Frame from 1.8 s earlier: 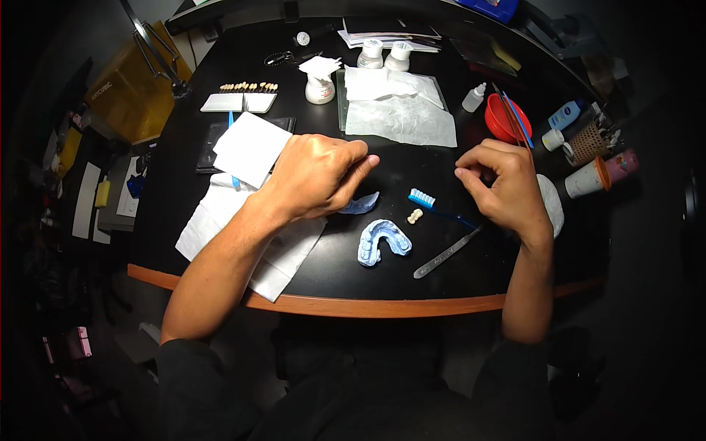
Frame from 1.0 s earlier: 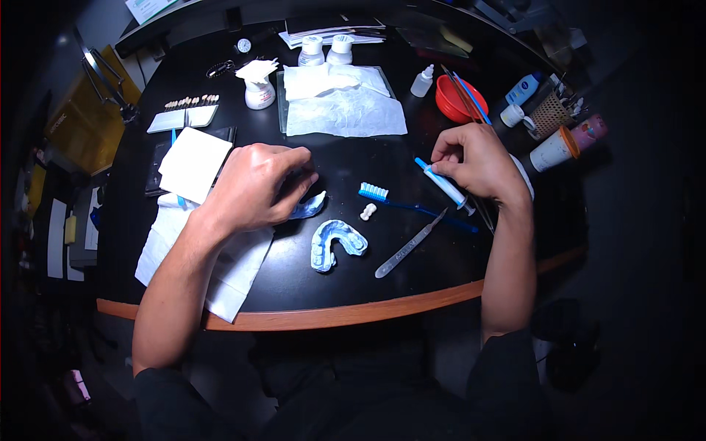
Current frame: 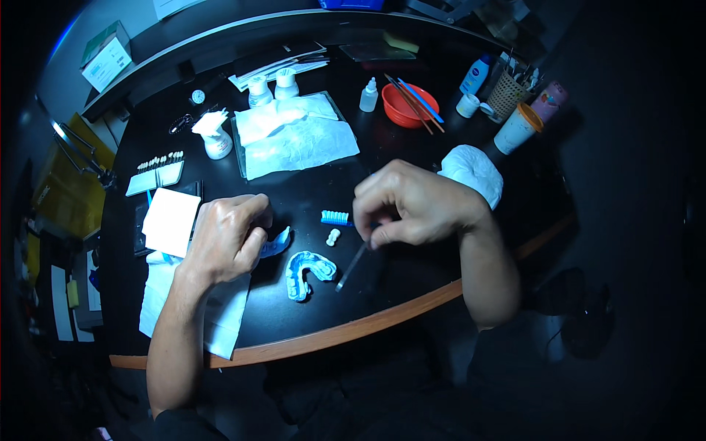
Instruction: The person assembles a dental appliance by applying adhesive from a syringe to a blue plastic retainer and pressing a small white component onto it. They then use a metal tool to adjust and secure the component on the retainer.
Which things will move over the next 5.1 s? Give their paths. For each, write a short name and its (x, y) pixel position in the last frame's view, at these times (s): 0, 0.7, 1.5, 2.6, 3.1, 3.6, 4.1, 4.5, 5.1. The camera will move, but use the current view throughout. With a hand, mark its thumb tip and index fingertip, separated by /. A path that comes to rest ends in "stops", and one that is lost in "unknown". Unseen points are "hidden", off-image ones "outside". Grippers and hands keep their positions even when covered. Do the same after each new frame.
metal scalpel: (357, 257) (293, 222) (302, 200) (293, 202) (287, 197) (286, 200) (323, 214) (345, 223) (341, 225)
left hand: (258, 236)/(252, 227) (287, 237)/(282, 203) (283, 205)/(284, 202) (272, 209)/(273, 203) (272, 203)/(271, 201) (272, 210)/(275, 203) (265, 237)/(265, 215) (247, 218)/(248, 219) (253, 219)/(261, 214)
right hand: (374, 243)/(371, 235) (310, 217)/(315, 212) (535, 160)/(545, 172) (531, 150)/(539, 158) (555, 160)/(555, 159) (300, 217)/(291, 187) (314, 212)/(320, 206) (314, 215)/(324, 209) (313, 217)/(316, 207)

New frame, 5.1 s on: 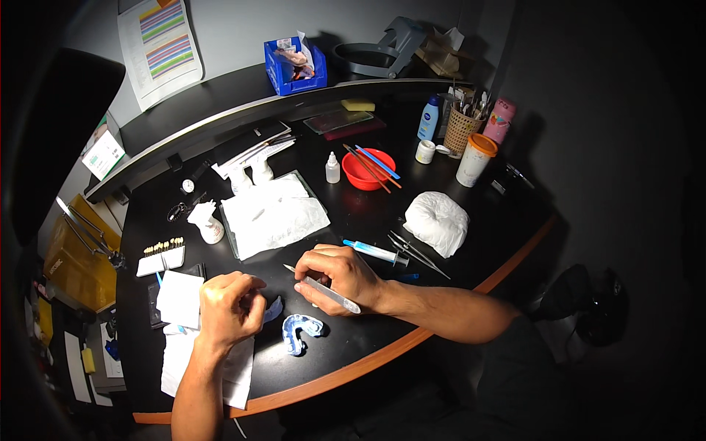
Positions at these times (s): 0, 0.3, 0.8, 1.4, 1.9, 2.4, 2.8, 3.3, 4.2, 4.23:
metal scalpel: (323, 289) (322, 290) (323, 293) (325, 292) (320, 301) (321, 291) (318, 275) (342, 239) (352, 262) (353, 261)
blue toothbrush: (406, 277) (406, 277) (406, 277) (406, 277) (406, 277) (406, 277) (406, 277) (406, 277) (349, 273) (350, 273)
left hand: (250, 293)/(257, 288) (255, 293)/(260, 287) (262, 291)/(257, 296) (262, 297)/(257, 299) (282, 298)/(284, 288) (279, 296)/(275, 293) (279, 294)/(277, 291) (268, 283)/(265, 262) (260, 289)/(262, 282) (261, 289)/(262, 281)
right hand: (299, 286)/(300, 277) (299, 288)/(302, 279) (300, 292)/(302, 282) (302, 293)/(305, 284) (294, 300)/(297, 292) (320, 283)/(319, 275) (320, 294)/(295, 269) (323, 242)/(320, 244) (345, 279)/(348, 268) (344, 277)/(348, 267)

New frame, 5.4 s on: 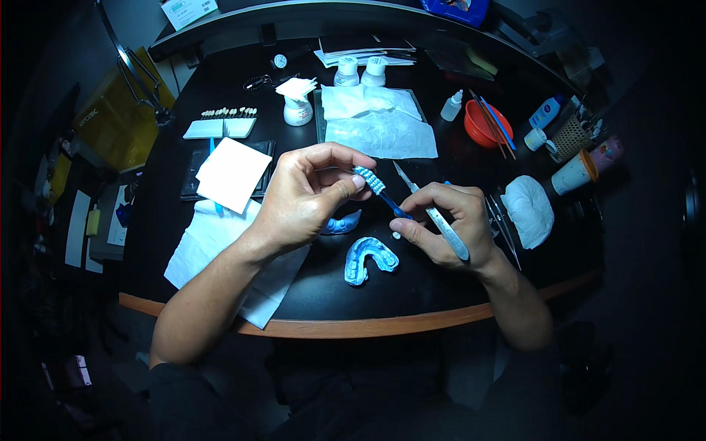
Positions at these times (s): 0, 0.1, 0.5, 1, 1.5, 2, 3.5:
metal scalpel: (434, 214) (440, 213) (442, 206) (443, 206) (444, 202) (467, 198) (432, 247)
blue toothbrush: (404, 215) (406, 213) (408, 199) (415, 203) (417, 194) (423, 188) (431, 176)
left hand: (363, 182)/(372, 167) (369, 186)/(376, 169) (369, 193)/(372, 164) (368, 184)/(358, 176) (370, 200)/(363, 184) (371, 207)/(364, 197) (382, 208)/(371, 197)
right hand: (395, 226)/(407, 214) (401, 222)/(410, 214) (410, 202)/(413, 201) (411, 209)/(412, 200) (417, 203)/(419, 187) (429, 200)/(436, 182) (411, 230)/(418, 226)

